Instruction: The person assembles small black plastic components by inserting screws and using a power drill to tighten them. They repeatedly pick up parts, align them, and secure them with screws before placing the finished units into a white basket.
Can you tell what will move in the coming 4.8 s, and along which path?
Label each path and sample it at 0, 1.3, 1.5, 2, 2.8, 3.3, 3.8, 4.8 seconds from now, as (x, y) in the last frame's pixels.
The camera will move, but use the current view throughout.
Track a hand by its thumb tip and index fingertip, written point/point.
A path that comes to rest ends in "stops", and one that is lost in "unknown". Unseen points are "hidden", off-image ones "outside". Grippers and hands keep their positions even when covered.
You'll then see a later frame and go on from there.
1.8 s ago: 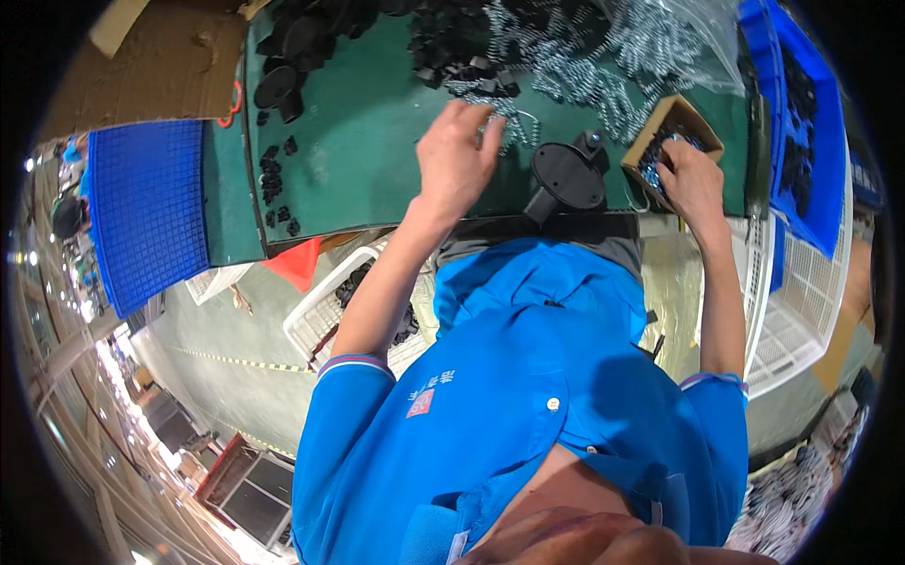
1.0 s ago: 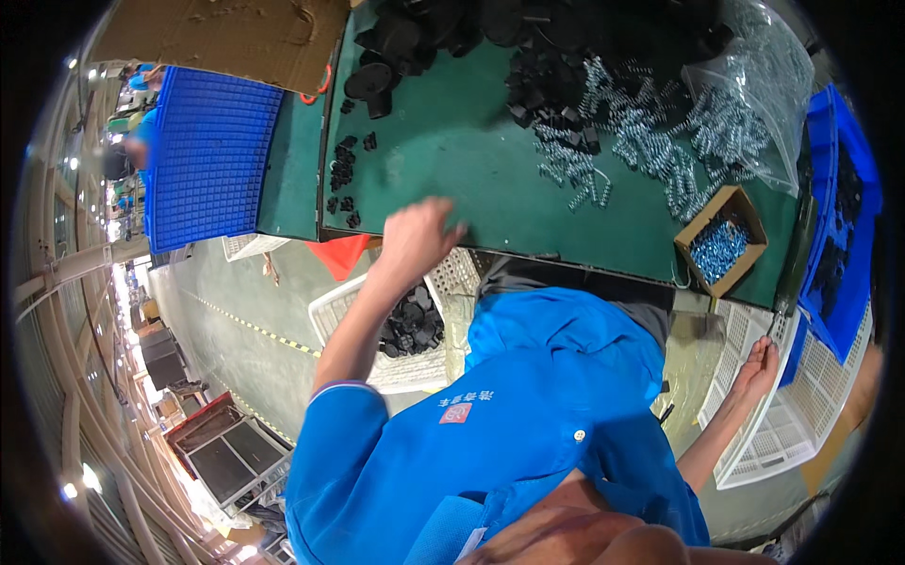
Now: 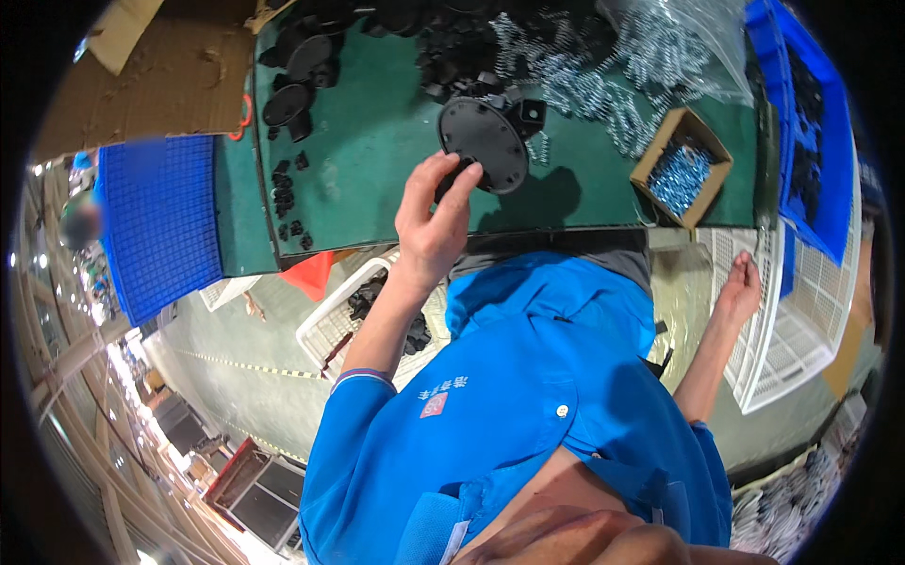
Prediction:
black plastic housing with round plate: (484, 141) (617, 202) (602, 198) (577, 212) (596, 217) (595, 217) (601, 222) (594, 232)
small black plastic cap: hidden hidden hidden (596, 63) (615, 173) (606, 168) (613, 175) (606, 181)
small metal spring: hidden hidden hidden (513, 111) (590, 170) hidden hidden hidden
left hand: (456, 195)/(478, 170) (622, 165)/(625, 155) (606, 169)/(605, 160) (519, 112)/(517, 99) (592, 179)/(589, 161) (596, 179)/(593, 150) (602, 182)/(600, 164) (576, 187)/(595, 182)
right hand: (749, 263)/(747, 256) (681, 78)/(673, 60) (532, 89)/(525, 71) (604, 76)/(590, 57) (615, 187)/(618, 157) (611, 181)/(609, 154) (622, 187)/(617, 158) (610, 194)/(614, 169)

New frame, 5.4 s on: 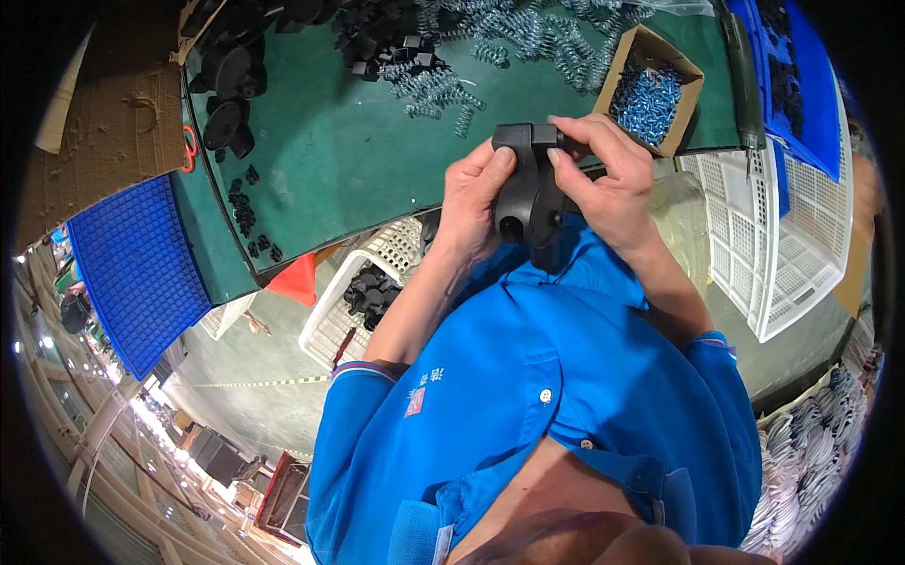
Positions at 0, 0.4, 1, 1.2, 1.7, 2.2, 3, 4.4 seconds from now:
black plastic housing with round plate: (527, 191) (516, 178) (531, 162) (532, 165) (529, 154) (490, 162) (492, 170) (493, 172)
dark green power drill: (744, 82) (744, 82) (744, 82) (744, 82) (744, 82) (744, 82) (744, 80) (674, 72)
small black plastic cap: (544, 136) (541, 136) (529, 133) (534, 137) (543, 133) (532, 150) (553, 152) hidden
left hand: (506, 147)/(530, 133) (524, 143)/(528, 122) (534, 154)/(512, 126) (533, 154)/(513, 126) (537, 143)/(524, 128) (525, 166)/(513, 136) (541, 170)/(527, 154) (546, 167)/(534, 149)
right hand: (552, 151)/(555, 123) (553, 154)/(550, 132) (551, 140)/(539, 123) (549, 142)/(537, 124) (564, 153)/(565, 112) (559, 185)/(553, 125) (729, 61)/(762, 53) (620, 51)/(646, 2)

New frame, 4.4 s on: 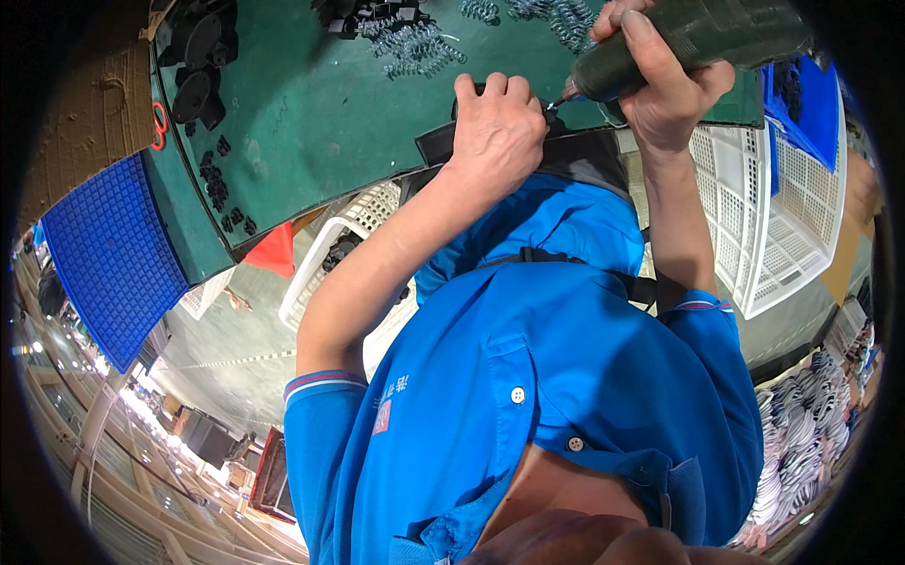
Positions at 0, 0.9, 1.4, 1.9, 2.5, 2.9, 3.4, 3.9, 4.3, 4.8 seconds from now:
black plastic housing with round plate: (478, 134) (479, 135) (476, 137) (314, 279) hidden hidden hidden hidden hidden hidden
black plastic housing with round plate: hidden hidden hidden hidden outside outside (522, 97) stops
dark green power drill: (686, 40) (692, 59) (779, 88) (732, 54) (740, 57) stops
small metal spring: hidden hidden hidden hidden hidden hidden hidden (443, 37) (475, 40) (474, 38)
small blue screw: hidden hidden hidden hidden hidden hidden (686, 55) (721, 153) (719, 151) hidden
left hand: (534, 131)/(522, 111) (537, 129)/(524, 110) (531, 128)/(516, 108) (352, 235)/(341, 222) outside outside (452, 68)/(447, 53) (438, 56)/(438, 39) (483, 47)/(478, 33) (462, 43)/(458, 27)
right hand: (628, 11)/outside (618, 17)/outside (737, 37)/outside (729, 35)/(734, 22) (643, 49)/(649, 46) (651, 41)/(657, 40) (694, 60)/(695, 57) (719, 160)/(722, 160) (719, 156)/(720, 158) (720, 159)/(725, 147)

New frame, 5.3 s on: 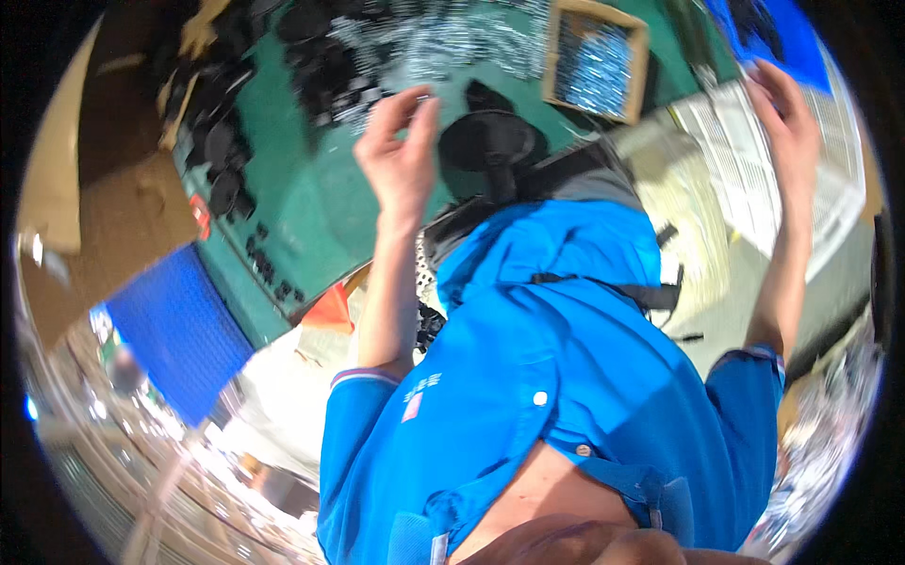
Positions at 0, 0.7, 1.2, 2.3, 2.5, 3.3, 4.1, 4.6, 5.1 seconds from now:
black plastic housing with round plate: (488, 141) (501, 146) (501, 144) (474, 156) (474, 156) (474, 156) (476, 138) (465, 176) (484, 172)
small black plastic cap: hidden hidden hidden (368, 80) (397, 108) (508, 60) (482, 85) (477, 125) (481, 135)
small metal spring: (426, 99) (451, 99) (469, 99) (469, 99) (469, 99) (469, 99) hidden hidden hidden
left hand: (429, 107)/(422, 93) (491, 102)/(479, 91) (498, 105)/(477, 93) (376, 98)/(363, 76) (413, 123)/(395, 94) (468, 126)/(433, 102) (434, 110)/(458, 106) (459, 144)/(476, 126) (490, 155)/(469, 130)
right hand: (746, 87)/(747, 60) (432, 47)/(431, 39) (399, 62)/(399, 52) (459, 74)/(448, 60) (443, 108)/(418, 80) (507, 82)/(502, 56) (482, 94)/(481, 73) (484, 137)/(475, 115) (508, 144)/(494, 130)

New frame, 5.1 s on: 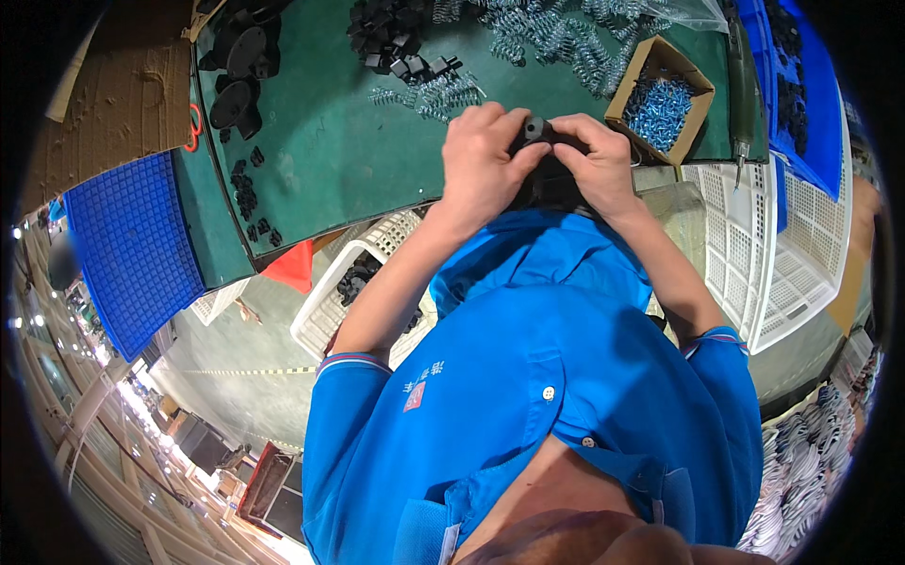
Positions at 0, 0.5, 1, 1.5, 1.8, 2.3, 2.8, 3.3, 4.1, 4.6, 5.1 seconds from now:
black plastic housing with round plate: (537, 162) (543, 169) (497, 166) (500, 160) (498, 160) (502, 159) (501, 159) (502, 158) (503, 161) (506, 168) hidden
dark green power drill: (744, 92) (744, 92) (744, 92) (762, 94) (752, 89) (665, 54) (651, 53) (654, 57) (658, 68) (780, 72) (748, 97)
small black plastic cap: (536, 129) (556, 143) (555, 138) (561, 132) (563, 131) (568, 135) (570, 137) (572, 136) (575, 140) hidden hidden
small blue screw: hidden hidden hidden hidden (647, 135) (545, 137) (541, 136) (542, 136) hidden hidden hidden
left hand: (540, 150)/(528, 120) (552, 161)/(546, 131) (546, 151)/(545, 121) (554, 149)/(548, 128) (553, 150)/(551, 126) (561, 151)/(555, 126) (561, 149)/(556, 126) (562, 148)/(555, 127) (563, 145)/(557, 134) (545, 158)/(539, 128) (363, 220)/(346, 206)
right hand: (557, 147)/(550, 128) (572, 152)/(562, 133) (635, 132)/(642, 97) (749, 77)/(751, 72) (773, 71)/(751, 23) (638, 49)/outside (637, 49)/outside (610, 64)/outside (606, 106)/(591, 30) (760, 63)/(763, 62) (657, 105)/(660, 90)

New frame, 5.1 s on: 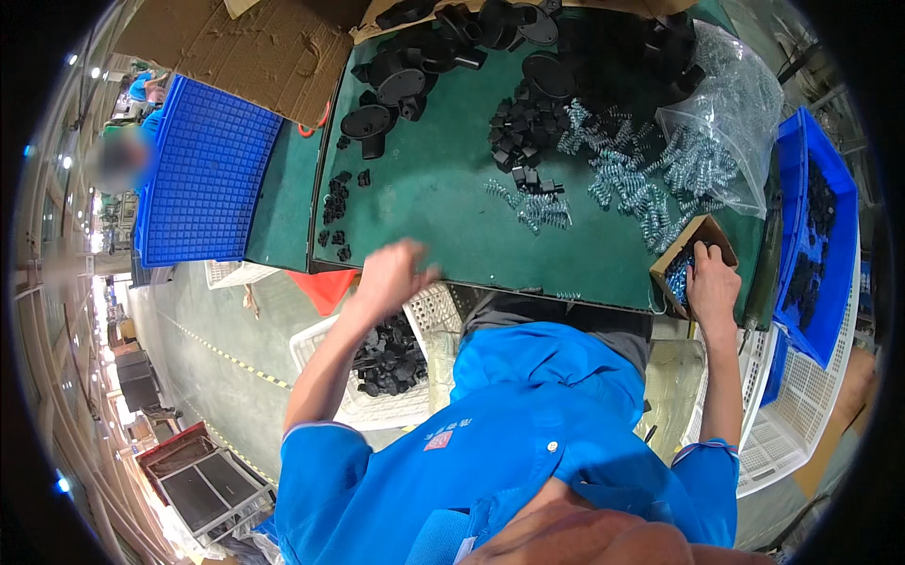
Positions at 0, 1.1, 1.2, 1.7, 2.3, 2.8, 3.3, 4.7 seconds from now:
small metal spring: hidden hidden hidden hidden (647, 171) (644, 172) (596, 199) hidden
left hand: (431, 278)/(421, 260) (609, 219)/(589, 199) (638, 197)/(621, 172) (641, 177)/(641, 176) (643, 168)/(648, 164) (642, 168)/(648, 170) (589, 187)/(604, 195) (604, 223)/(607, 207)
right hand: (694, 267)/(700, 256) (747, 357)/(746, 353) (747, 351)/(746, 347) (734, 361)/(731, 357) (735, 362)/(731, 357) (705, 230)/(699, 219) (663, 183)/(664, 170) (618, 221)/(627, 200)

